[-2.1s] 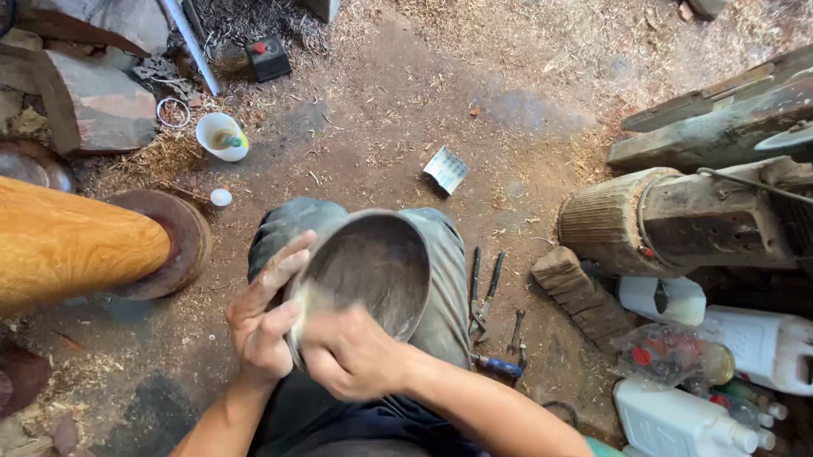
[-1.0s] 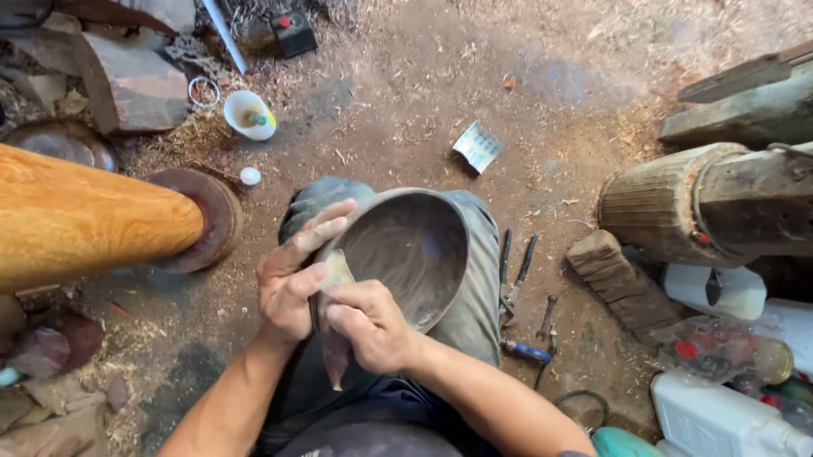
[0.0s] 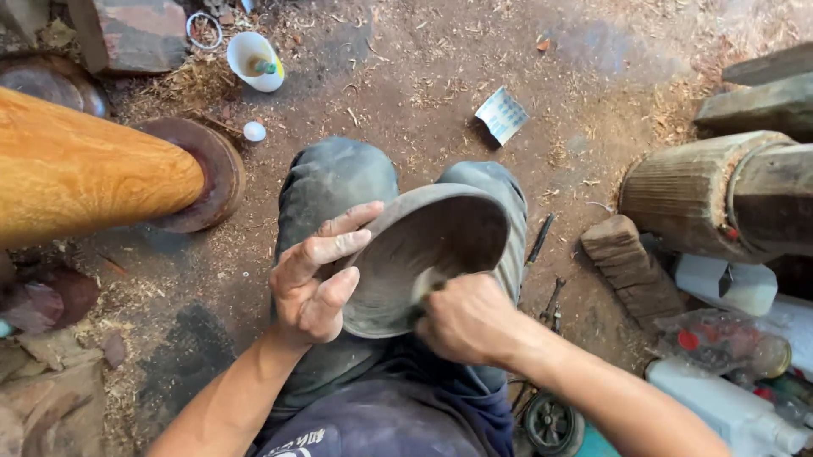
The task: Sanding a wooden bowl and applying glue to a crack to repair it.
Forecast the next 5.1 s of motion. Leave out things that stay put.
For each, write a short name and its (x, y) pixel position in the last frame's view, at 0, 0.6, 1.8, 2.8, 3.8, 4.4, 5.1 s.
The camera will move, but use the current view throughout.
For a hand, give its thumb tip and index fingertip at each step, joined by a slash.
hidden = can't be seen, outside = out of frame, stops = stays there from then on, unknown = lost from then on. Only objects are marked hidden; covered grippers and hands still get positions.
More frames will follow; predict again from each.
dark wooden bowl: (423, 258) (434, 266) (442, 287) (495, 299) (445, 230) (451, 226) (442, 248)
folded sandpaper piece: (426, 288) (371, 306) (307, 207) (450, 221) (381, 208) (366, 253) (359, 257)
left hand: (355, 272)/(369, 238) (364, 260)/(387, 236) (297, 185)/(322, 185) (446, 210)/(430, 207) (396, 177)/(355, 191) (396, 234)/(341, 247) (380, 238)/(336, 243)
right hand: (425, 324)/(452, 329) (369, 332)/(386, 339) (468, 234)/(485, 173) (516, 217)/(515, 205) (465, 143)/(490, 136) (468, 147)/(499, 141) (480, 186)/(469, 155)

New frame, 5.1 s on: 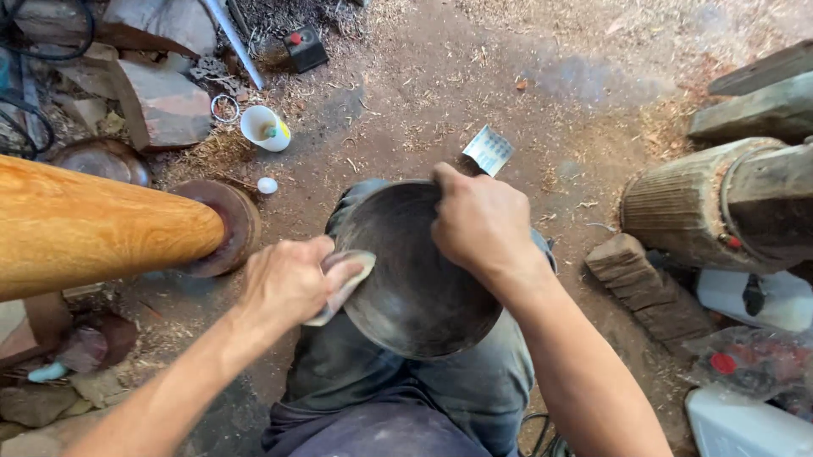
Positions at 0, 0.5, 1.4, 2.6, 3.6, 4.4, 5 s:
dark wooden bowl: (419, 269) (412, 273) (407, 273) (380, 274) (437, 279) (401, 263) (365, 265)
folded sandpaper piece: (343, 282) (356, 240) (341, 266) (335, 197) (383, 228) (364, 264) (350, 200)
left hand: (360, 263)/(323, 271) (372, 217)/(333, 229) (350, 255)/(321, 272) (341, 182)/(332, 178) (394, 212)/(365, 218) (362, 234)/(347, 249) (345, 177)/(328, 188)
right hand: (447, 208)/(437, 183) (436, 203)/(442, 191) (395, 185)/(407, 182) (389, 181)/(400, 185) (492, 298)/(480, 213) (448, 255)/(408, 184) (381, 225)/(334, 171)

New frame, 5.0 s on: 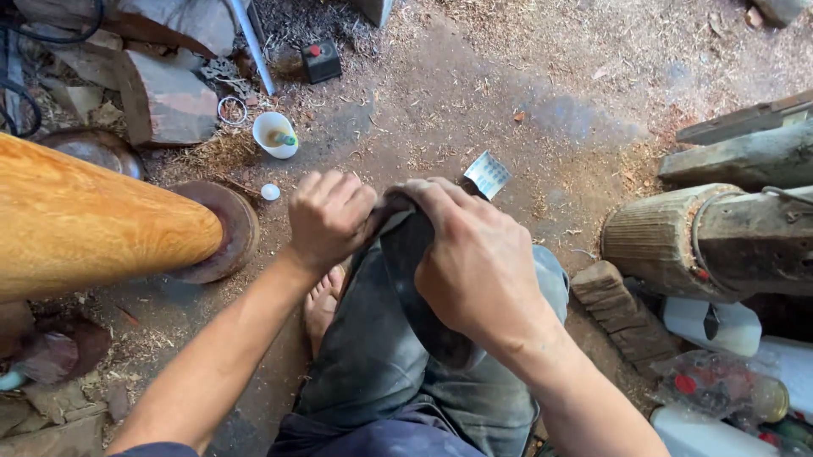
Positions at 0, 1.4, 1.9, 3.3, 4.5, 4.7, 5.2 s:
dark wooden bowl: (422, 282) (434, 281) (469, 279) (449, 285) (445, 309) (476, 318) (522, 315)
folded sandpaper piece: (385, 216) (396, 233) (403, 265) (406, 232) (402, 238) (335, 198) (290, 251)
left hand: (384, 194)/(362, 202) (409, 211)/(397, 183) (420, 254)/(382, 257) (419, 221)/(388, 222) (401, 223)/(384, 224) (344, 169)/(316, 198) (280, 226)/(233, 205)
right hand: (440, 244)/(396, 190) (483, 280)/(438, 197) (510, 276)/(474, 199) (474, 210)/(434, 206) (421, 231)/(443, 219) (447, 244)/(460, 237) (478, 260)/(506, 243)

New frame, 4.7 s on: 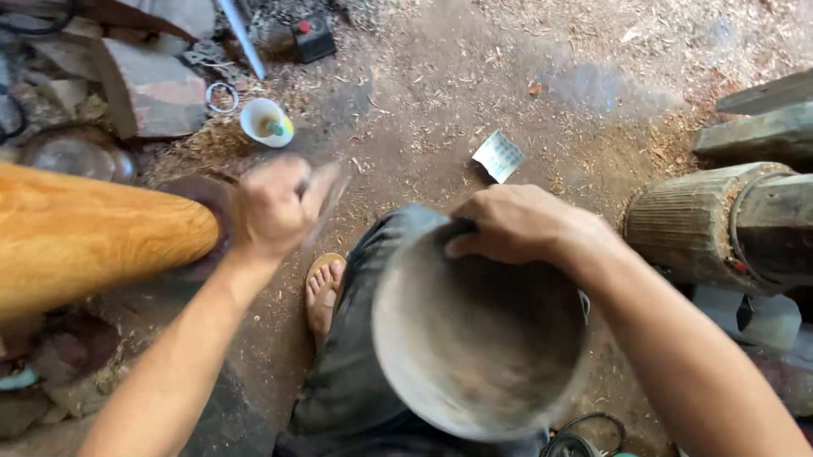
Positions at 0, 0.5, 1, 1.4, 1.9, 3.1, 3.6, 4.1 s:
dark wooden bowl: (479, 330) (529, 331) (512, 317) (528, 320) (509, 333) (519, 358) (518, 331) (517, 325)
folded sandpaper piece: (324, 201) (283, 255) stops
small white glue bottle: (266, 185) (266, 185) (268, 186) (302, 285) (326, 303) (334, 278) (335, 250) (337, 266)
left hand: (333, 169)/(303, 201) (282, 220)/(233, 200) (280, 192)/(265, 182) (316, 336)/(302, 289) (342, 345)/(332, 305) (345, 325)/(336, 284) (350, 295)/(338, 257) (350, 312)/(341, 274)
right hand: (446, 250)/(462, 239) (480, 266)/(513, 246) (564, 327)/(583, 247) (612, 348)/(620, 241) (603, 360)/(593, 266) (595, 290)/(581, 276) (566, 246)/(556, 240) (575, 248)/(562, 241)

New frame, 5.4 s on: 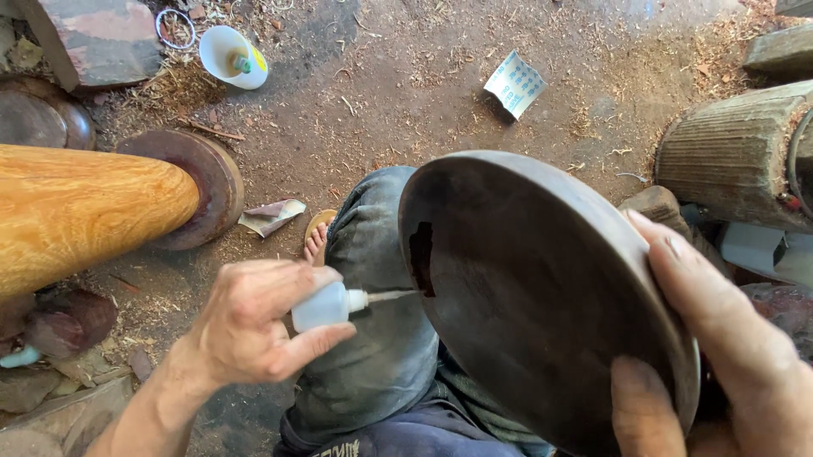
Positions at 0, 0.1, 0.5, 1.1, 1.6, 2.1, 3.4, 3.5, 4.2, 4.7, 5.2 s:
dark wooden bowl: (547, 308) (552, 299) (530, 251) (491, 230) (482, 251) (489, 276) (528, 263) (529, 258) (457, 306) (407, 320) (415, 325)
small white glue bottle: (323, 306) (320, 278) (298, 234) (419, 279) (423, 286) (425, 308) (362, 232) (291, 206) (224, 260) (224, 305) (209, 223)
left hand: (355, 329)/(339, 285) (352, 303)/(337, 262) (335, 261)/(308, 205) (390, 275)/(409, 256) (388, 281)/(374, 280) (409, 313)/(397, 291) (340, 228)/(334, 208) (305, 218)/(273, 185) (250, 270)/(225, 253) (256, 337)/(210, 285) (231, 237)/(203, 218)
right hand: (662, 274)/(640, 236) (697, 364)/(669, 307) (671, 347)/(652, 279) (605, 328)/(607, 248) (606, 330)/(613, 241) (551, 314)/(563, 208) (617, 272)/(624, 158) (621, 265)/(632, 158) (572, 321)/(544, 251) (503, 334)/(466, 310) (492, 319)/(462, 287)

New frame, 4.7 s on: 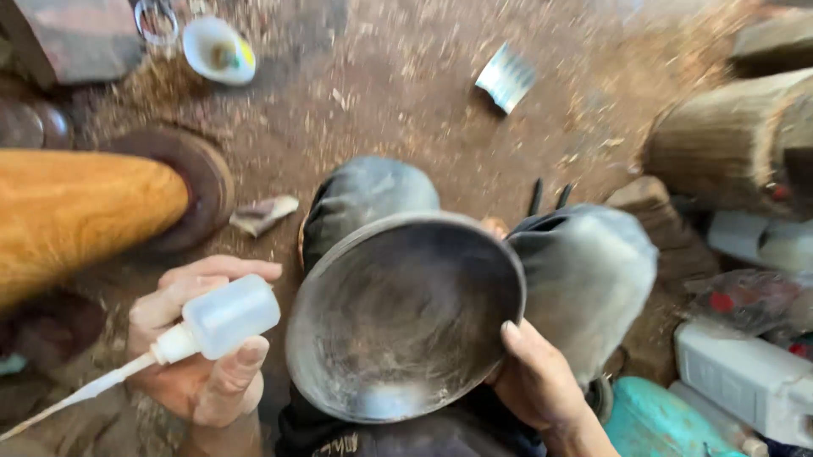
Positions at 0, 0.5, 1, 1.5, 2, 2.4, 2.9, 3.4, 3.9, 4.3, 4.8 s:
dark wooden bowl: (406, 317) (415, 322) (461, 293) (518, 253) (509, 242) (499, 228) (500, 226) (497, 229) (534, 281) (483, 271) (470, 321)
folded sandpaper piece: (263, 213) (263, 213) (263, 213) (263, 213) (269, 219) (255, 211) (405, 199) (418, 288) (443, 276) (441, 379) (374, 315)
small white glue bottle: (229, 317) (204, 228) (258, 138) (255, 146) stops
left hand: (259, 344)/(208, 292) (226, 240)/(195, 222) (277, 147)/(258, 131) (295, 217)/(272, 199) (278, 220)/(273, 226) (314, 225)/(298, 222) (379, 191)/(358, 220) (394, 266)/(366, 296) (382, 203)/(347, 229) (371, 247)/(342, 266) (396, 214)/(353, 222)
right hand: (504, 329)/(465, 305) (494, 315)/(461, 283) (531, 264)/(512, 214) (558, 318)/(603, 263) (424, 189)/(453, 84) (390, 162)/(440, 130) (388, 152)/(437, 128) (394, 148)/(436, 127) (447, 177)/(463, 146) (575, 267)/(652, 168) (499, 374)/(605, 226)

